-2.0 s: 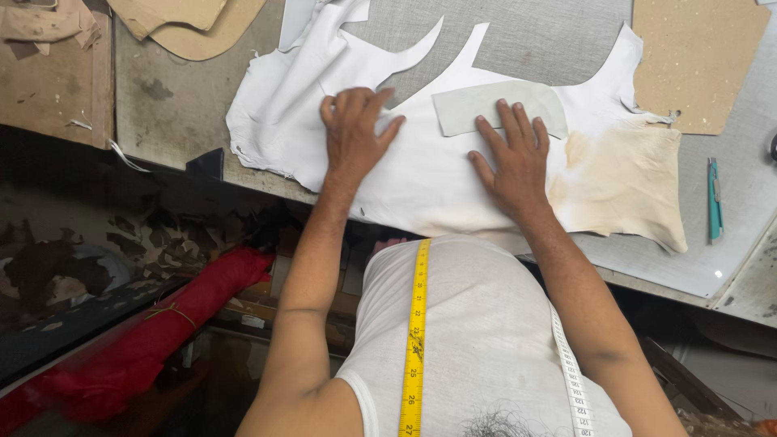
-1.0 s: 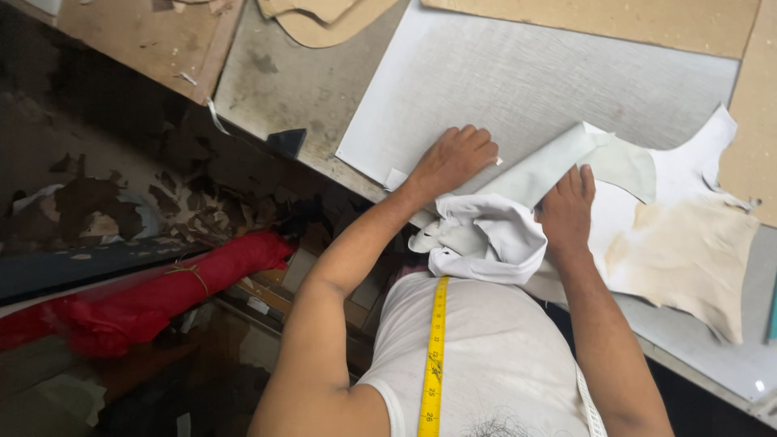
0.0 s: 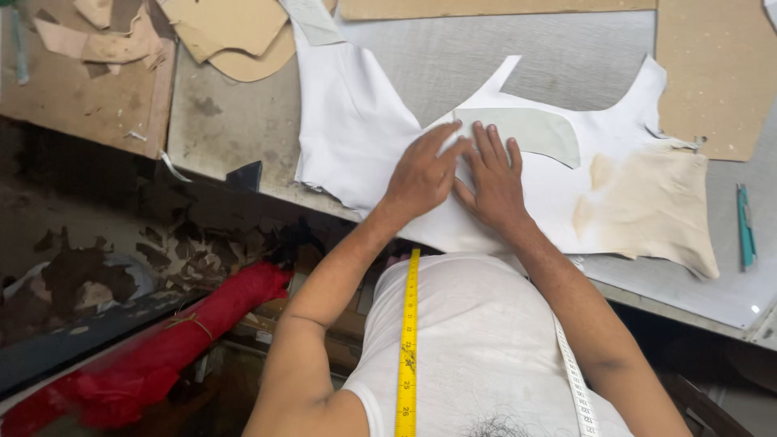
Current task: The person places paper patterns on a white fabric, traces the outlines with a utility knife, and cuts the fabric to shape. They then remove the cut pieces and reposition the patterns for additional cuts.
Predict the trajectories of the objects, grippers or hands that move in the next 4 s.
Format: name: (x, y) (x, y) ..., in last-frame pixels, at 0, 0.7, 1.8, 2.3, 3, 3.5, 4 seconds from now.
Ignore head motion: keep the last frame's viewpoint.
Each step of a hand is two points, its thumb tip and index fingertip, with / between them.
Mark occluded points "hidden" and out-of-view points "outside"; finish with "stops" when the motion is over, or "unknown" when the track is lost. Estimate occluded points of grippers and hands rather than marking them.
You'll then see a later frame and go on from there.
teal utility knife: (745, 226) (745, 226) (745, 226) (745, 226) (767, 214) (534, 174) (470, 130)
left hand: (446, 155)/(460, 129) (471, 173)/(468, 140) (470, 165)/(462, 130) (473, 160)/(459, 122) (450, 153)/(457, 120) (444, 130)/(473, 111) (449, 128)/(471, 108)
right hand: (457, 182)/(467, 143) (606, 180)/(617, 160) (549, 186)/(566, 160) (559, 186)/(576, 161) (764, 235)/(776, 222) (536, 180)/(536, 160) (468, 139)/(467, 120)

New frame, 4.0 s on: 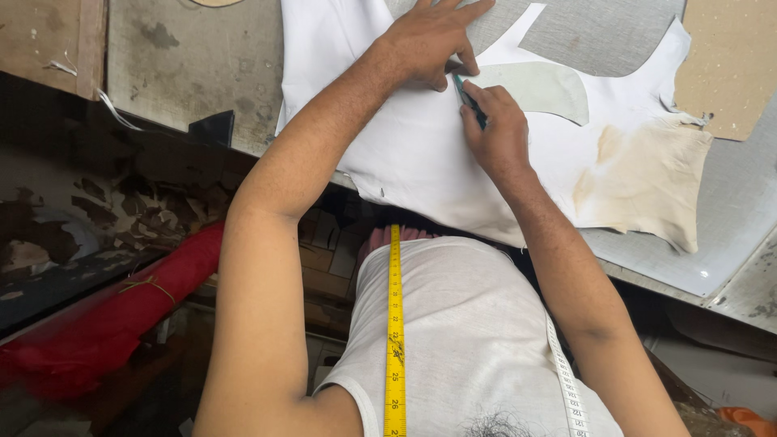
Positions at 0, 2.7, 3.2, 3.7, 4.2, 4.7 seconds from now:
teal utility knife: (471, 102) (546, 127) (569, 147) (572, 139) (597, 133) (513, 108)
right hand: (464, 110)/(466, 87) (552, 128)/(544, 123) (571, 154)/(565, 141) (579, 136)/(570, 139) (589, 135)/(581, 121) (512, 113)/(509, 93)

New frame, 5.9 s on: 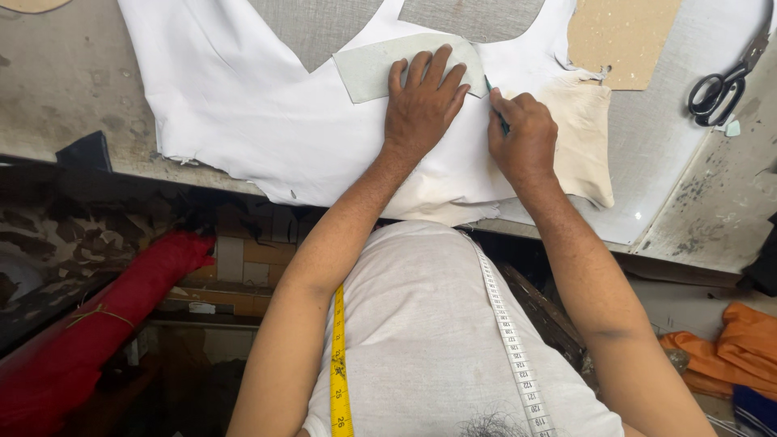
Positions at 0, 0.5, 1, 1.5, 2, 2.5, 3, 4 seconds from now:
teal utility knife: (498, 107) (516, 122) (448, 59) (394, 51) (470, 43) (471, 40) (512, 54) (537, 37)
left hand: (466, 91)/(459, 67) (472, 96)/(465, 67) (443, 117)/(422, 81) (446, 116)/(419, 83) (445, 117)/(419, 83) (442, 118)/(418, 83) (441, 119)/(418, 84) (442, 115)/(436, 83)
right hand: (496, 112)/(493, 99) (512, 130)/(515, 110) (449, 69)/(437, 45) (398, 60)/(388, 46) (468, 46)/(461, 38) (478, 46)/(471, 37) (515, 60)/(510, 47) (518, 40)/(527, 15)

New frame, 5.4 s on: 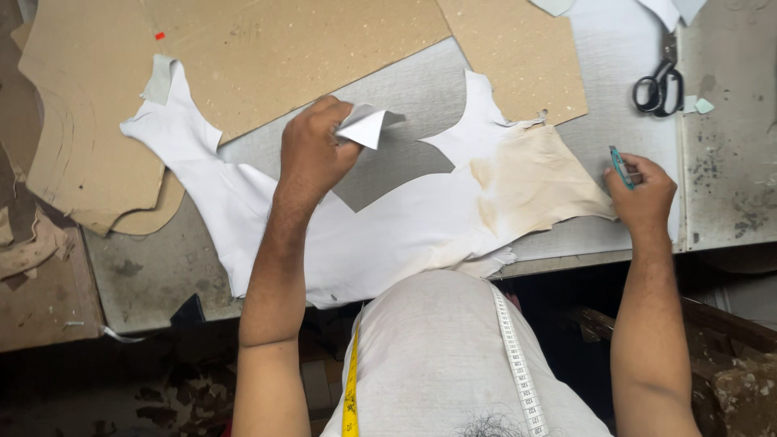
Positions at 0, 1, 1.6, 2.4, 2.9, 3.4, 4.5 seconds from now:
large white leather sheet with beige corner: (388, 237) (388, 237) (388, 237) (363, 234) (360, 214) hidden (336, 273)
curved pale gray-green pattern piece: (367, 124) (604, 175) (736, 169) (707, 193) stops
left hand: (363, 135)/(366, 120) (534, 158)/(534, 150) (609, 165)/(625, 136) (222, 171)/(191, 162) (160, 117)/(155, 114) unknown
right hand: (607, 171)/(616, 160) (604, 200)/(615, 172) (760, 208)/outside (479, 116)/(482, 99) (490, 131)/(493, 121) (564, 106)/(566, 81) (344, 175)/(335, 154)

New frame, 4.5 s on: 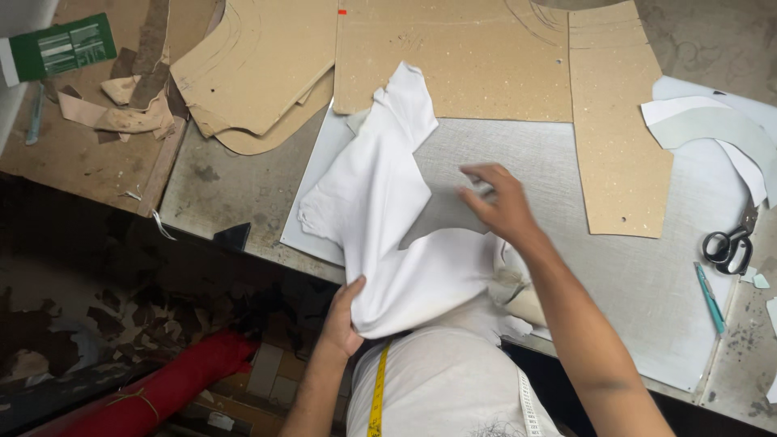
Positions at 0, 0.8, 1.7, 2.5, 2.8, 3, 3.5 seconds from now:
large white leather sheet with beige corner: (407, 279) (379, 292) (478, 210) (469, 222) (464, 228) (442, 224) (453, 217)
left hand: (364, 282)/(375, 271) (290, 277)/(285, 250) (341, 197)/(320, 186) (508, 295)/(517, 275) (534, 314)/(543, 250) (548, 369)/(580, 308) (518, 247)/(527, 219)
right hand: (464, 198)/(463, 178) (536, 291)/(522, 268) (612, 303)/(610, 317) (593, 308)/(619, 302) (595, 315)/(618, 305) (591, 314)/(599, 307) (577, 312)/(585, 303)

